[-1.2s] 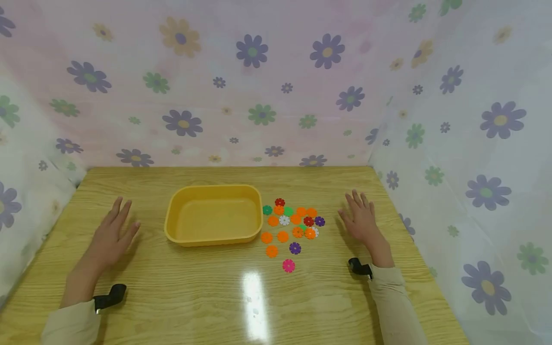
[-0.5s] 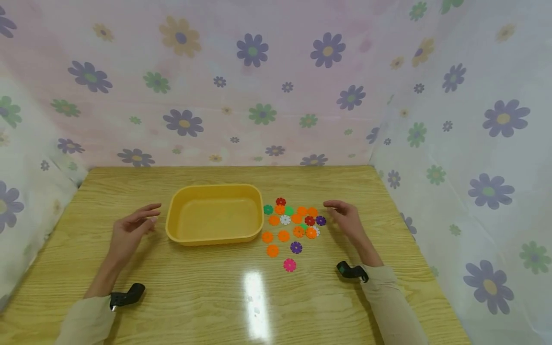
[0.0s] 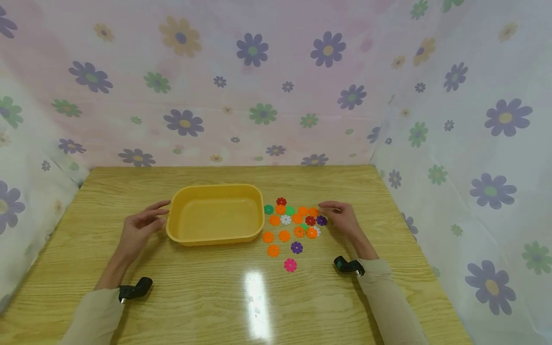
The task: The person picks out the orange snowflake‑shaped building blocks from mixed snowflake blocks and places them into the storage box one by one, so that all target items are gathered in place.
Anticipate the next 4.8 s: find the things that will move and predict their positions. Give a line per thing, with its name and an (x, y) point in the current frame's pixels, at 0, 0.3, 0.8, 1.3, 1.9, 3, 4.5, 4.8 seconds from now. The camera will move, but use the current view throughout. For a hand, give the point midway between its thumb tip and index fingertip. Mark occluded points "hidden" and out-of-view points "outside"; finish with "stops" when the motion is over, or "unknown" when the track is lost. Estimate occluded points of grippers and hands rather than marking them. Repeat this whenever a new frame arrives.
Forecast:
orange snowflake block: (313, 212) (313, 212) (313, 211) (313, 211) (316, 208) (306, 200) (281, 207) (274, 210)
right hand: (326, 208) (322, 209) (319, 208) (318, 211) (323, 207) (312, 200) (286, 210) (278, 211)

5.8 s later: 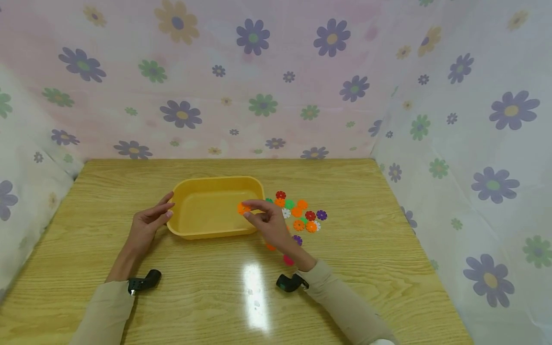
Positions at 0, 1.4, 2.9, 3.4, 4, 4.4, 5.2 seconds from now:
orange snowflake block: (243, 209) (226, 206) (213, 218) (212, 218) (209, 210) (207, 206) (201, 203)
right hand: (249, 210) (229, 207) (216, 218) (216, 218) (212, 211) (211, 208) (204, 203)

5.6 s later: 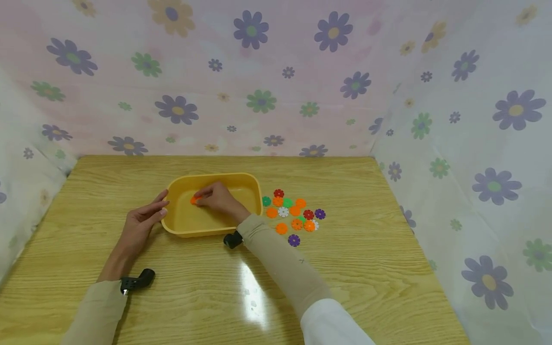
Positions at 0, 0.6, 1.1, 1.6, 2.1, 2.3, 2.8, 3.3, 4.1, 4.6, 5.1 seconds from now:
right hand: (198, 201) (196, 200) (195, 199) (195, 199) (194, 198) (195, 197) (189, 191) (213, 156) (302, 194) (302, 200) (301, 200)

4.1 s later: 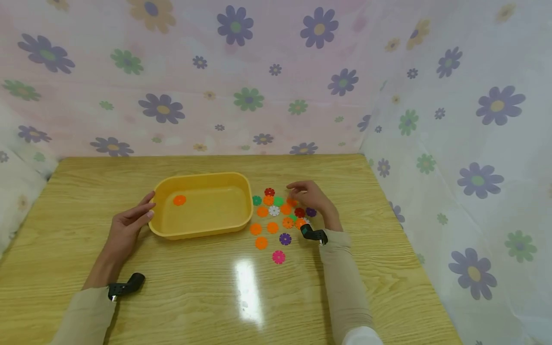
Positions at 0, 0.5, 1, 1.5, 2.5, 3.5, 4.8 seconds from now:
orange snowflake block: (291, 202) (289, 200) (288, 199) (289, 199) (291, 198) (291, 197) (261, 200)
right hand: (292, 192) (292, 198) (291, 199) (292, 198) (298, 198) (296, 196) (265, 202)

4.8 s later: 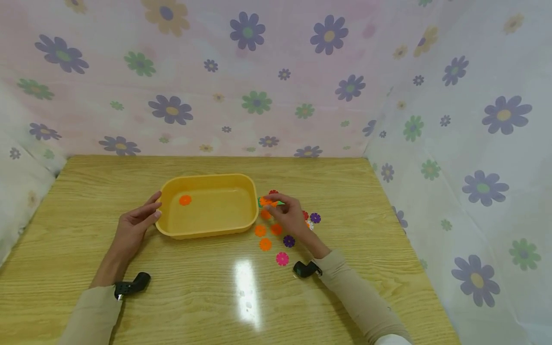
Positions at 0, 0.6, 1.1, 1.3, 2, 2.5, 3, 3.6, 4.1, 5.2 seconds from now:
orange snowflake block: (267, 202) (250, 205) (231, 204) (228, 211) (225, 211) (217, 220) (208, 210) (198, 199) stops
right hand: (270, 204) (255, 209) (234, 207) (231, 211) (229, 213) (221, 218) (212, 211) (202, 199) stops

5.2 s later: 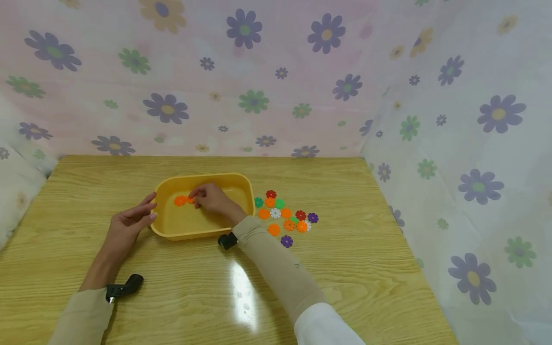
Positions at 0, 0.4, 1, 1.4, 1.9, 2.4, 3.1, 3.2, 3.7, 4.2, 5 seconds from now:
right hand: (195, 200) (194, 200) (195, 200) (194, 201) (194, 200) (200, 188) (277, 189) (283, 199) (291, 212) stops

